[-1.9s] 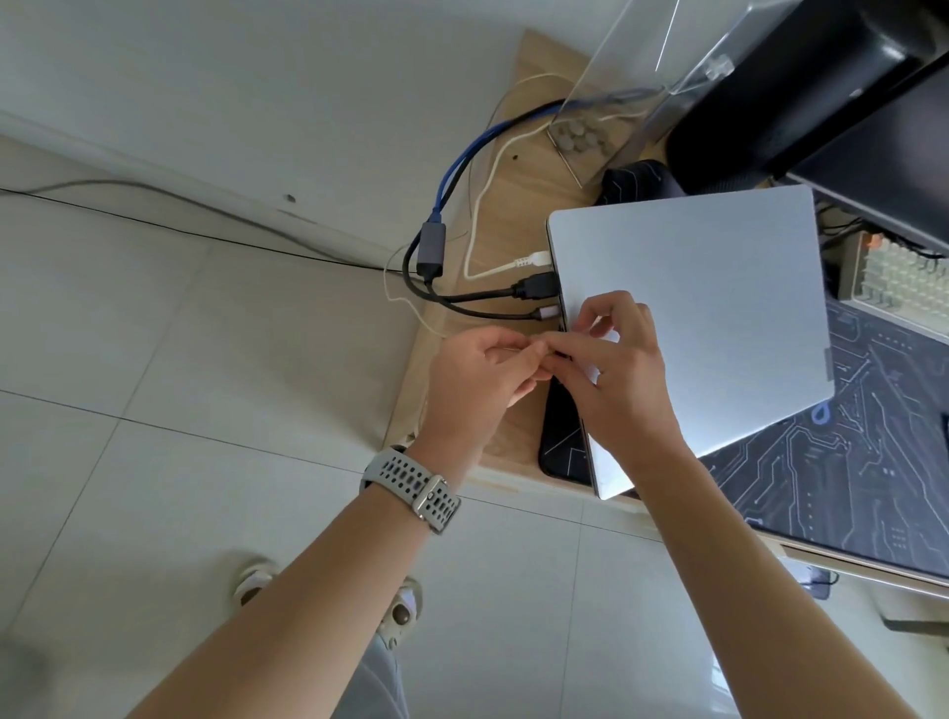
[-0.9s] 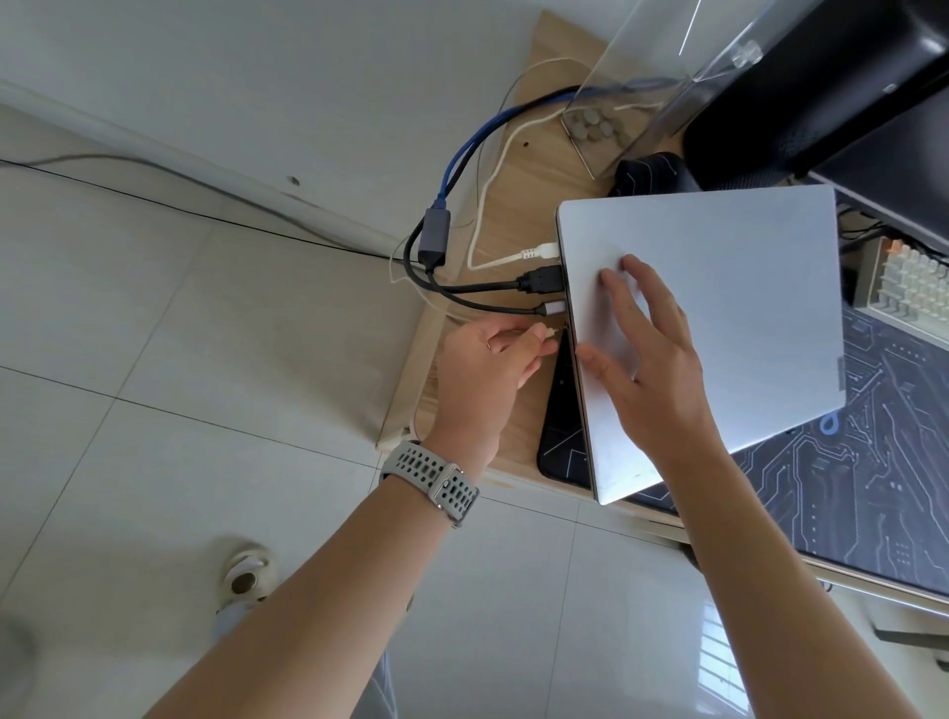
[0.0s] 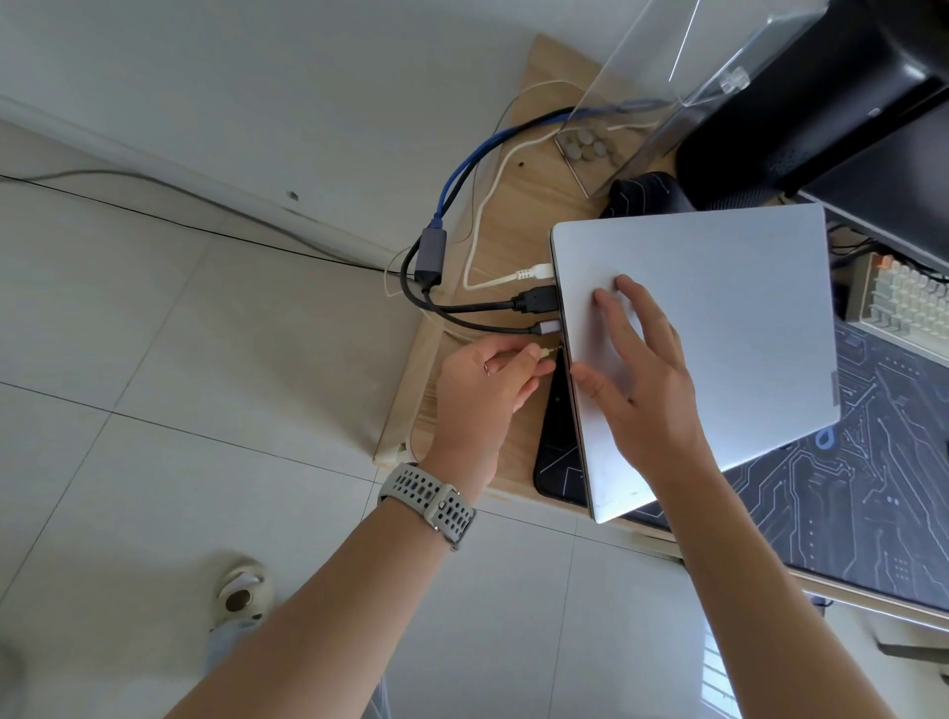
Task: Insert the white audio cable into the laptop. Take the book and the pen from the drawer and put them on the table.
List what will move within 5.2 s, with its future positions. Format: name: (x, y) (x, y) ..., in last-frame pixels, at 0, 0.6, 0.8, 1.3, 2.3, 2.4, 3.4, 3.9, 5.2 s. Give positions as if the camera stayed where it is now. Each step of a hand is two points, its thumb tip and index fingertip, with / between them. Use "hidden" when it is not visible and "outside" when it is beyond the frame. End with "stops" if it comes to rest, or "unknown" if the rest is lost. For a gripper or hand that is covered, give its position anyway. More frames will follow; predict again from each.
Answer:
left hand: (538, 346)/(544, 338) (535, 344)/(544, 337) (538, 343)/(547, 335) (541, 339)/(544, 325) (554, 338)/(572, 327) (555, 338)/(572, 327) (553, 339)/(575, 327) (553, 345)/(570, 335) outside
right hand: (579, 355)/(603, 290) (579, 355)/(602, 289) (581, 353)/(603, 289) (576, 357)/(602, 289) (576, 355)/(602, 287) (576, 355)/(600, 288) (578, 353)/(599, 289) (572, 361)/(598, 294) outside

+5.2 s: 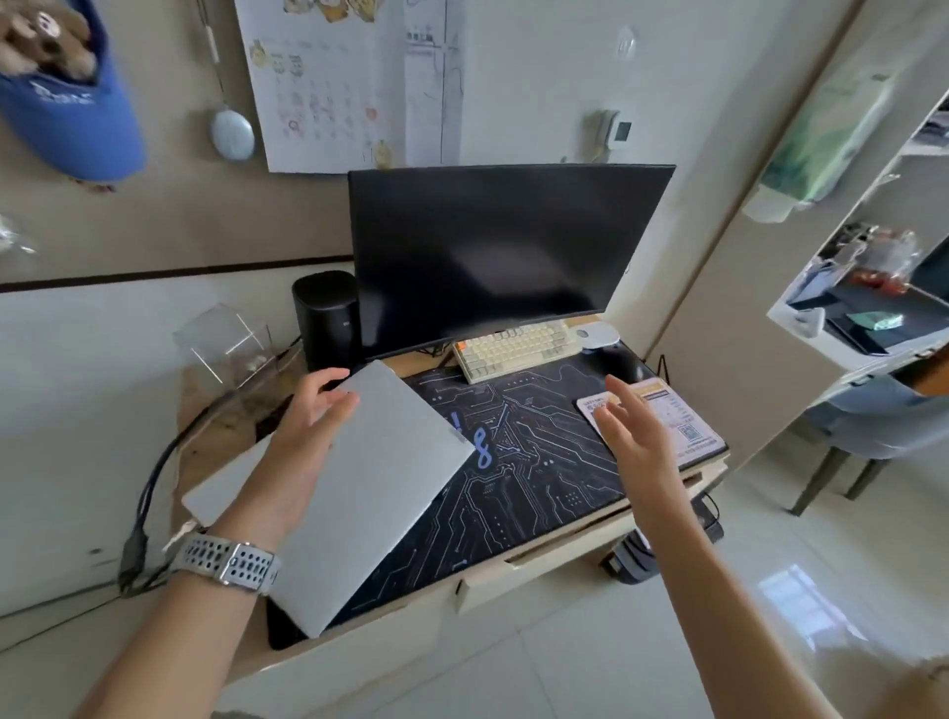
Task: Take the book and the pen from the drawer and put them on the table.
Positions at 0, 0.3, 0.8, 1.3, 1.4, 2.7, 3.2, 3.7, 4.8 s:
wooden drawer with cream front: (348, 637) (348, 637) (348, 637) (326, 647) (326, 655) outside stops
white exercise book with picture cover: hidden hidden hidden hidden hidden (362, 696) (363, 713) (420, 487) (515, 446)
dark green pen: hidden hidden hidden hidden hidden (429, 678) (440, 648) (454, 613) (621, 453)
left hand: (361, 387)/(357, 366) (448, 469)/(445, 472) (390, 618)/(390, 613) (357, 645)/(371, 633) (344, 660)/(362, 655) outside/(322, 699) outside/(322, 717) (358, 539)/(365, 493) (493, 469)/(491, 453)
right hand: (593, 405)/(604, 371) (519, 473)/(523, 443) (423, 641)/(415, 603) (418, 641)/(409, 617) (421, 642)/(412, 622) (449, 678)/(443, 677) unknown

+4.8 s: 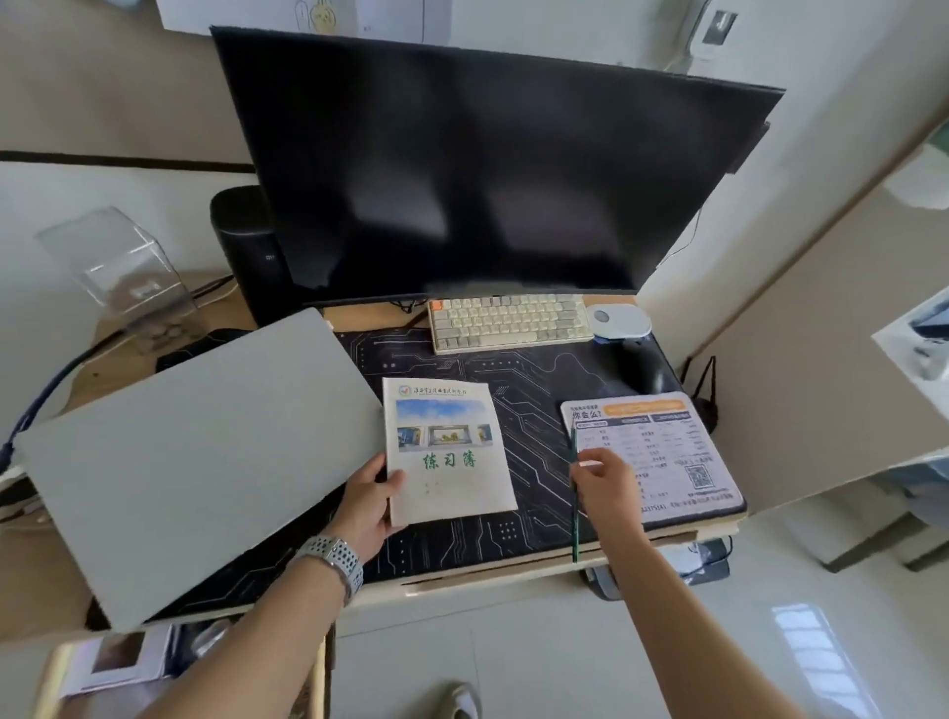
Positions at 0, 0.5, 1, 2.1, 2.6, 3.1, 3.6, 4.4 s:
wooden drawer with cream front: (171, 674) (171, 674) (171, 674) (171, 674) outside (198, 696) (236, 641) (236, 637)
white exercise book with picture cover: (446, 449) (468, 450) stops
dark green pen: (575, 495) (561, 469) (549, 475) stops
left hand: (402, 476)/(409, 453) (428, 462)/(416, 466) (428, 480)/(409, 457) outside outside outside (14, 697)/(32, 623) (16, 631)/(39, 601)
right hand: (576, 465)/(575, 457) (558, 449)/(558, 445) (543, 450)/(552, 440) outside/(243, 666) outside outside/(272, 660) (304, 646)/(316, 552) (320, 587)/(309, 553)

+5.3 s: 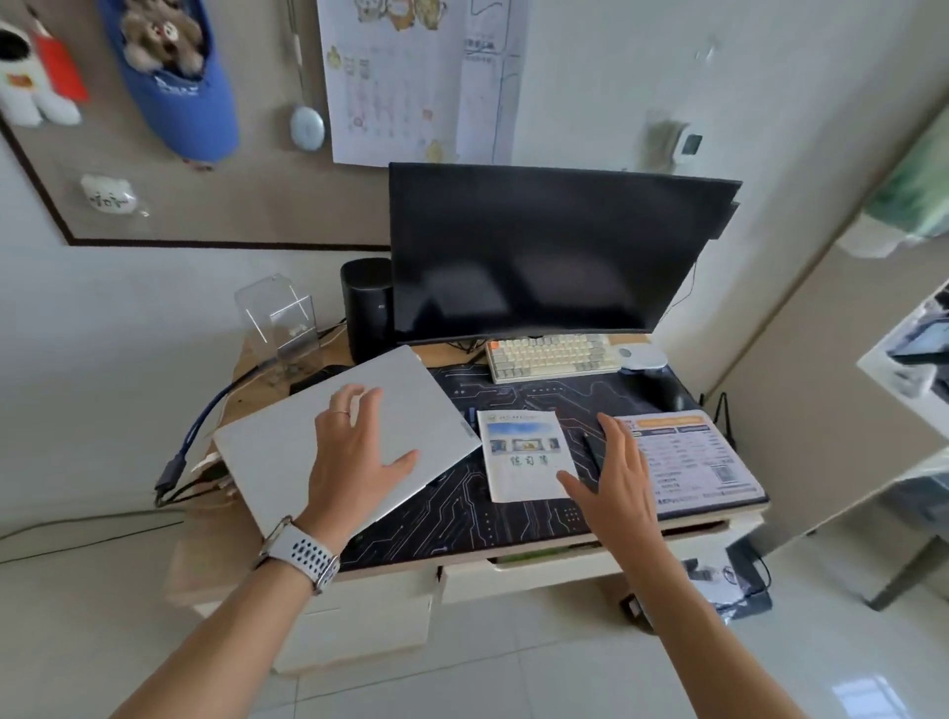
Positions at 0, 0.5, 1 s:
left hand: (413, 454)/(379, 398) (551, 485)/(522, 434) (536, 491)/(536, 450)
right hand: (561, 471)/(601, 413) (680, 456)/(702, 406) (623, 465)/(634, 463)

